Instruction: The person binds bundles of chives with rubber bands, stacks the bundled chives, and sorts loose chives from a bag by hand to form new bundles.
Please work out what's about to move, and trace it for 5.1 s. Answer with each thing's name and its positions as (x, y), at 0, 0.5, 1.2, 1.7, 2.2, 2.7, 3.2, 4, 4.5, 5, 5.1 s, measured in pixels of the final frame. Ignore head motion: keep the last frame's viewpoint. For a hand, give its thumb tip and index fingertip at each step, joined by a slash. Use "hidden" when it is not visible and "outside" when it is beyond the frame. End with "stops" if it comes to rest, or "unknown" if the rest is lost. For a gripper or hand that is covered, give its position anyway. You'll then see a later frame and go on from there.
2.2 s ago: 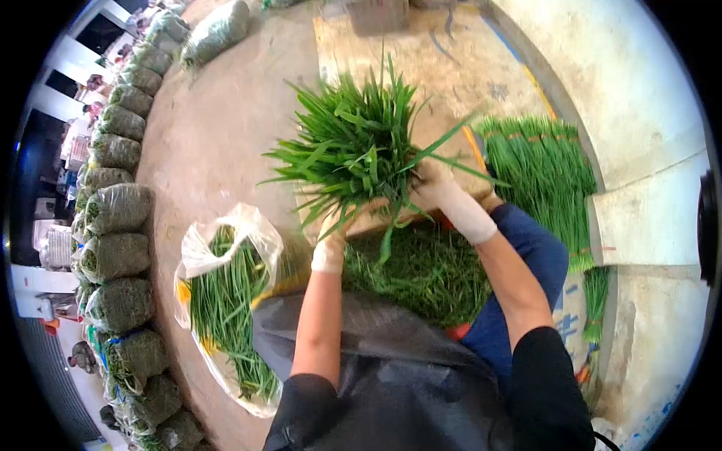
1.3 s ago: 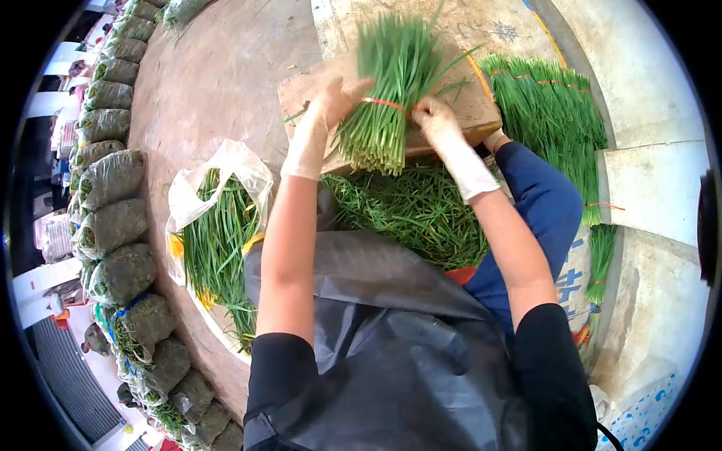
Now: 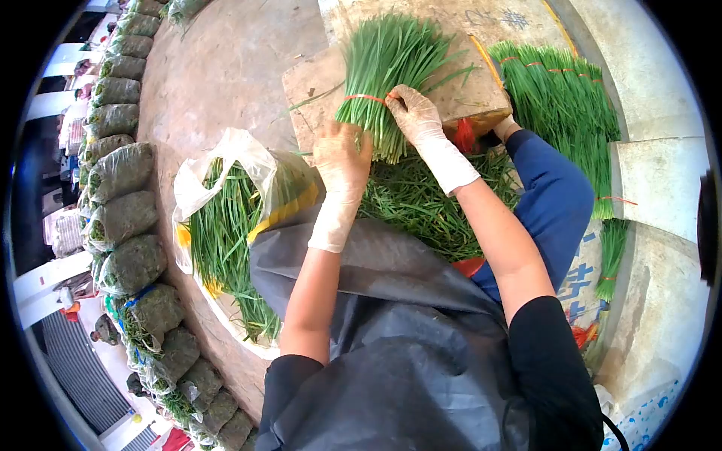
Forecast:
bundle of green chives with red tie: (384, 79) (413, 67) (423, 97) stops
left hand: (369, 133)/(355, 124) (376, 140)/(351, 84) (324, 113)/(321, 116) (329, 120)/(326, 120) (358, 117)/(347, 117) (305, 134)/(301, 133) (343, 116)/(334, 113) (361, 126)/(361, 133) (333, 136)/(337, 142) (348, 130)/(343, 124) (348, 124)/(342, 118)
right hand: (387, 100)/(393, 97) (341, 77)/(344, 69) (360, 62)/(368, 59) stops

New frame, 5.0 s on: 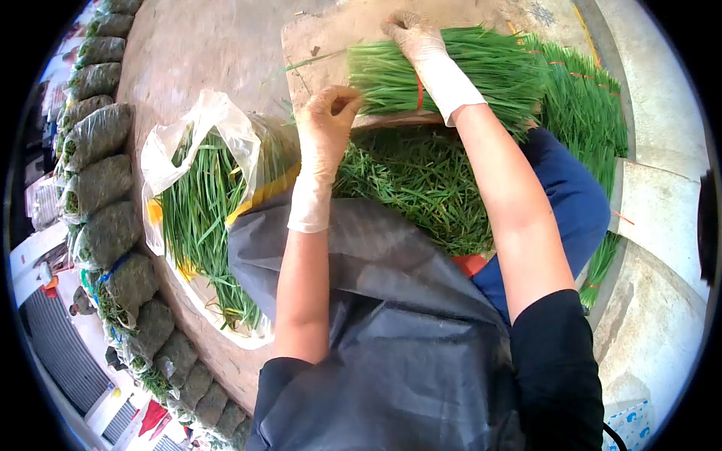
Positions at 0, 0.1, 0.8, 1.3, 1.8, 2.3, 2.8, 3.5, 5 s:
bundle of green chives with red tie: (451, 74) (448, 73) (450, 76) (470, 62) (476, 61) (464, 65) (460, 83) (323, 306) (263, 300)
left hand: (362, 103)/(356, 94) (363, 94)/(356, 86) (360, 88)/(350, 57) (405, 109)/(382, 51) (406, 84)/(395, 44) (410, 91)/(392, 46) (430, 141)/(409, 102) (325, 365)/(347, 301) (351, 358)/(314, 296)
right hand: (379, 25)/(386, 20) (379, 26)/(388, 20) (378, 27)/(386, 27) (370, 36)/(377, 34) (397, 38)/(397, 42) (416, 128)/(415, 130) (443, 135)/(445, 109) (378, 387)/(392, 392) (357, 403)/(400, 305)

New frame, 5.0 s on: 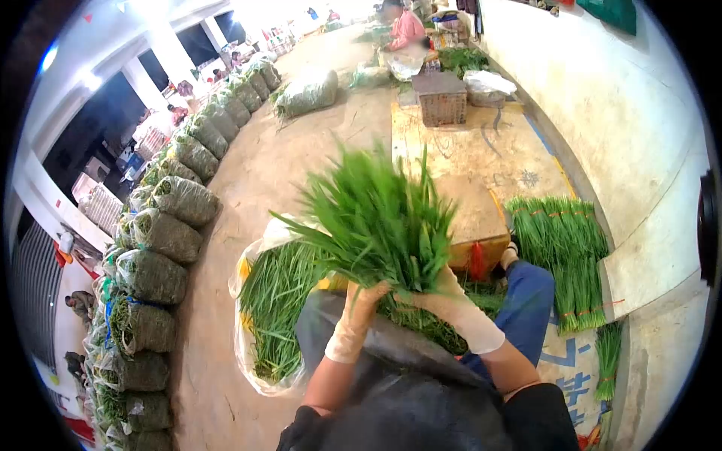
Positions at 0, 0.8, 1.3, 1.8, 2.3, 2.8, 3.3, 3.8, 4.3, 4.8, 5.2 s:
bundle of green chives with red tie: (381, 225) (406, 267) (397, 271) (392, 253) (379, 251) (380, 246) (379, 241) (377, 240) (374, 241) stops
left hand: (395, 283)/(385, 258) (395, 294)/(388, 275) (380, 299)/(378, 281) (381, 282)/(373, 260) (365, 280)/(361, 259) (365, 271)/(364, 251) (368, 268)/(360, 249) (368, 275)/(366, 255) (360, 272)/(351, 248) (353, 279)/(359, 257) (342, 278)/(359, 260)
right hand: (396, 292)/(416, 241) (495, 260)/(505, 217) (501, 219)/(497, 208) (482, 262)/(485, 245) (453, 254)/(458, 248) (508, 240)/(495, 228) (406, 290)/(404, 275) (401, 272)/(404, 261) (424, 294)/(423, 269) (417, 274)/(424, 256) (416, 277)/(421, 266)

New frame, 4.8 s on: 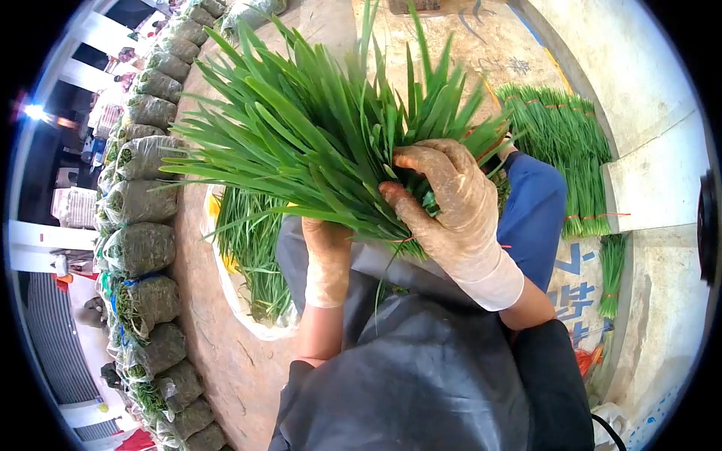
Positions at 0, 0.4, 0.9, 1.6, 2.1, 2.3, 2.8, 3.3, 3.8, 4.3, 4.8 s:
bundle of green chives with red tie: (338, 152) (337, 149) (332, 158) (334, 153) (363, 168) (437, 202) (422, 145) (409, 207) (409, 222) (353, 206) (355, 210)
left hand: (316, 199)/(322, 167) (305, 198)/(324, 170) (308, 195)/(318, 169) (316, 197)/(327, 175) (337, 187)/(331, 169) (421, 223)/(446, 208) (362, 236)/(336, 129) (388, 196)/(406, 153) (371, 180)/(404, 162) (327, 195)/(338, 159) (352, 207)/(344, 165)
right hand: (399, 184)/(407, 156) (399, 186)/(405, 170) (403, 181)/(407, 171) (405, 209)/(407, 179) (521, 136)/(493, 137) (488, 148)/(464, 151) (449, 190)/(439, 117) (451, 184)/(453, 138) (422, 148)/(411, 126) (490, 144)/(479, 115) (447, 43)/(433, 27)

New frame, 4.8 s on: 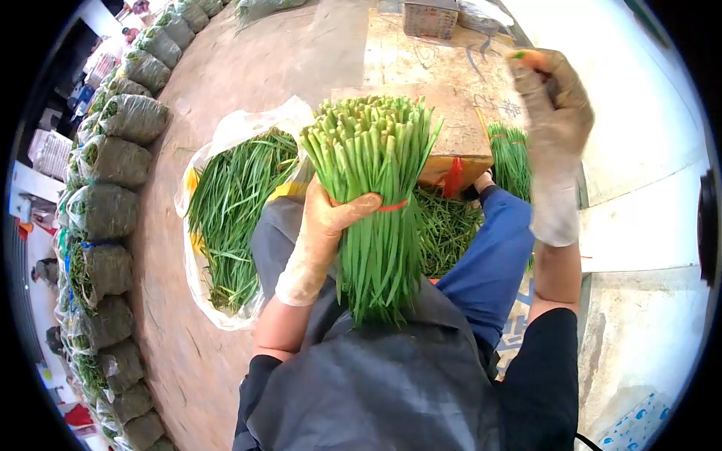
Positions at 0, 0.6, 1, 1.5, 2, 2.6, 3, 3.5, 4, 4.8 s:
bundle of green chives with red tie: (375, 203) (387, 205) (393, 207) (400, 192) (396, 184) (431, 199) (429, 211) (400, 228) (387, 192) (386, 197)
left hand: (378, 198)/(368, 159) (412, 197)/(372, 160) (410, 191)/(377, 159) (427, 213)/(380, 158) (424, 216)/(366, 163) (436, 234)/(414, 132) (458, 226)/(425, 150) (442, 201)/(405, 139) (427, 198)/(379, 135) (430, 205)/(387, 140)
right hand: (496, 82)/(491, 67) (472, 104)/(469, 73) (418, 209)/(399, 188) (448, 201)/(447, 176) (476, 167)/(512, 103) (477, 202)/(471, 113) (466, 165)/(425, 83) (409, 164)/(401, 141) (422, 147)/(423, 116) (424, 146)/(427, 136)

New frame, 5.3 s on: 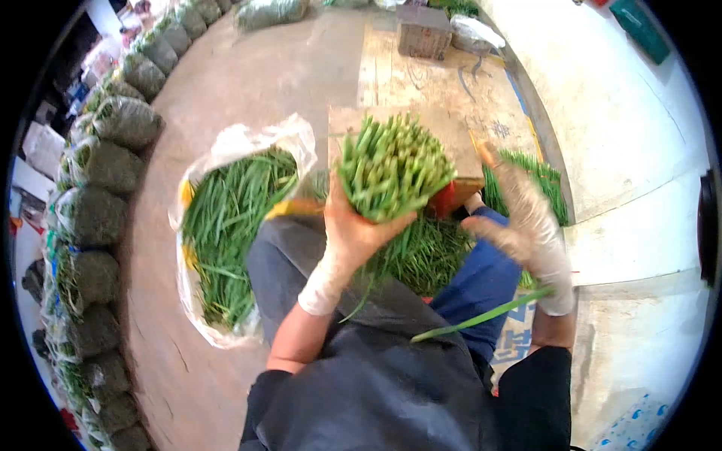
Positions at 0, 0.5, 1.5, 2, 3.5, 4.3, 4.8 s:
bundle of green chives with red tie: (389, 186) (363, 197) (534, 296) (551, 325) stops
left hand: (407, 216)/(363, 159) (340, 220)/(340, 173) (378, 187)/(373, 188) (396, 181)/(389, 182) (412, 257)/(416, 244) (418, 180)/(426, 166) (413, 179)/(424, 165)
right hand: (473, 231)/(495, 143) (447, 226)/(467, 164) (543, 313)/(540, 310) (545, 333)/(546, 342) (479, 294)/(479, 295) (449, 199)/(448, 201) (477, 199)/(475, 200)

